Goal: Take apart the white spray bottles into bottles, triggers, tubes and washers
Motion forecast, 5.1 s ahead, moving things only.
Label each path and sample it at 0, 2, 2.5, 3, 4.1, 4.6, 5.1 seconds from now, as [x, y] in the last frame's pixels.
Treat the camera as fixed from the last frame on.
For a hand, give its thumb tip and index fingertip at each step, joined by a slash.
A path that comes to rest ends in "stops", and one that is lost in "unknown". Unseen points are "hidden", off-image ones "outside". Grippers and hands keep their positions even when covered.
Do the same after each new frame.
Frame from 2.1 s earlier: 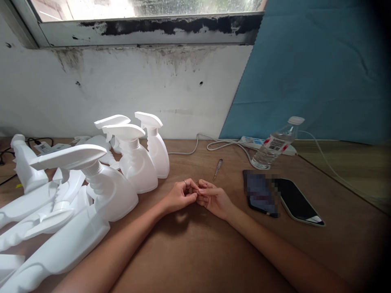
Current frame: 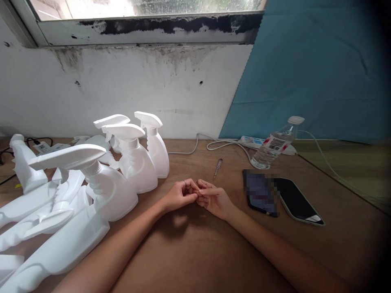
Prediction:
white plastic bottle body: [158, 155] [158, 155] [163, 157] [202, 160] [194, 167] [213, 184] [188, 148]
white spray trigger head: [148, 120] [148, 120] [171, 116] [240, 113] [201, 119] [236, 130] [274, 141]
right hand: [200, 193]/[206, 189] [151, 167]/[168, 182] [166, 130]/[173, 128] [220, 119]/[229, 119] [197, 135]/[200, 130] unknown

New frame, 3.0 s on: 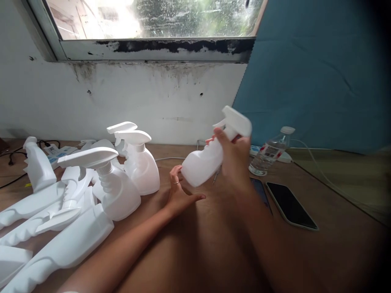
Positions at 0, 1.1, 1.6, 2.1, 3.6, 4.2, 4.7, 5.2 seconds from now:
white plastic bottle body: [202, 164] [195, 170] [212, 185] [189, 153] [197, 135] stops
white spray trigger head: [235, 124] [202, 128] [234, 138] [266, 148] [200, 177] [197, 175] [200, 181] [200, 180]
thin translucent dip tube: hidden hidden hidden [271, 225] [261, 254] stops
small screwdriver: [218, 171] [218, 171] [218, 171] [218, 171] [218, 171] [218, 171] [215, 173] [228, 193]
left hand: [205, 195]/[181, 167] [203, 196]/[183, 168] [202, 201]/[201, 178] [189, 166]/[182, 164] [209, 176]/[205, 171] [205, 180]/[200, 175] [205, 188]/[203, 183] [205, 186]/[206, 179]
right hand: [218, 128]/[226, 128] [197, 142]/[201, 137] unknown

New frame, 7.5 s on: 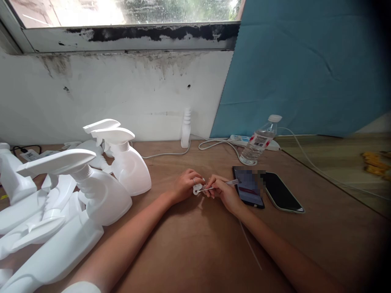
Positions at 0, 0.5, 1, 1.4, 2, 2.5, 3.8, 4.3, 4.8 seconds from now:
white spray trigger head: [197, 187] [193, 174] [201, 184] [201, 182] [204, 179] stops
small white ring washer: [197, 190] [207, 187] stops
white plastic bottle body: [132, 171] [132, 171] [132, 171] [132, 171] [151, 166] [195, 149] [179, 139] [166, 131] [176, 129]
white spray trigger head: [115, 137] [115, 137] [115, 137] [115, 137] [156, 124] [234, 105] hidden hidden [369, 54]
small screwdriver: [222, 185] [220, 191] [222, 187] [212, 182] [161, 145] [238, 125] hidden hidden [361, 101]
left hand: [201, 184]/[206, 186] [190, 181]/[197, 169] [201, 184]/[201, 179] [196, 179]/[196, 182] [192, 175]/[190, 177] [182, 164]/[181, 155] [170, 153]/[175, 152] [175, 146]/[169, 144] [183, 144]/[174, 140]
right hand: [211, 184]/[210, 189] [209, 188]/[207, 194] [212, 184]/[212, 190] [200, 165]/[195, 168] [150, 139]/[157, 136] [218, 112]/[231, 123] unknown

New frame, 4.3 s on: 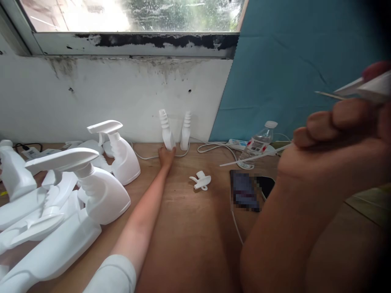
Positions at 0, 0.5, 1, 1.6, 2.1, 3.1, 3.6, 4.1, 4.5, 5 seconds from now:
white plastic bottle body: [186, 132] [186, 132] [186, 132] [186, 132] [206, 139] [188, 130] [185, 132] stops
white spray trigger head: [201, 181] [201, 181] [201, 181] [201, 181] [201, 181] [201, 181] [201, 181] [201, 181] [194, 173] [195, 174]
white plastic bottle body: [167, 133] [177, 132] stops
white spray trigger head: hidden [348, 71] [238, 123] [244, 122] [255, 120] [246, 120] [179, 172] [172, 173] [174, 174] [180, 180]
thin translucent dip tube: hidden [247, 163] [238, 159] [207, 177] stops
small screwdriver: hidden [343, 112] [259, 127] [255, 130] [266, 131] [262, 131] [242, 167] [226, 197] [218, 192] [203, 199]
left hand: [174, 148]/[169, 146] [183, 146]/[174, 142] [179, 145]/[174, 142] [197, 151]/[198, 144] [201, 143]/[204, 137] [191, 146]/[189, 146] [176, 161]/[181, 168] [173, 161]/[173, 167] [176, 157]/[177, 170] [184, 164]/[184, 175]

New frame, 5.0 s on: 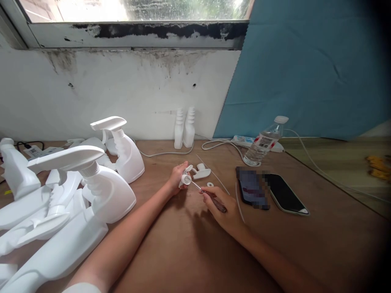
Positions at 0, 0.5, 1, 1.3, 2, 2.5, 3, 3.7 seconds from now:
white spray trigger head: [186, 177] [187, 180] [185, 182] [188, 180] [187, 185] [189, 186] [193, 184] [191, 176]
small white ring washer: hidden hidden hidden hidden hidden hidden [193, 204] [206, 188]
small screwdriver: [211, 198] [210, 201] [217, 197] [209, 205] [218, 200] [216, 190] [220, 196] [230, 194]
left hand: [189, 161]/[190, 173] [192, 163]/[191, 174] [195, 165]/[193, 176] [193, 162]/[191, 173] [196, 166]/[194, 175] [199, 168]/[195, 176] [201, 173]/[197, 178] [192, 181]/[196, 174]
right hand: [205, 197]/[201, 192] [205, 199]/[199, 193] [207, 196]/[202, 193] [205, 202]/[196, 196] [210, 199]/[202, 195] [215, 189]/[210, 189] [215, 193]/[212, 197] [221, 189]/[217, 193]

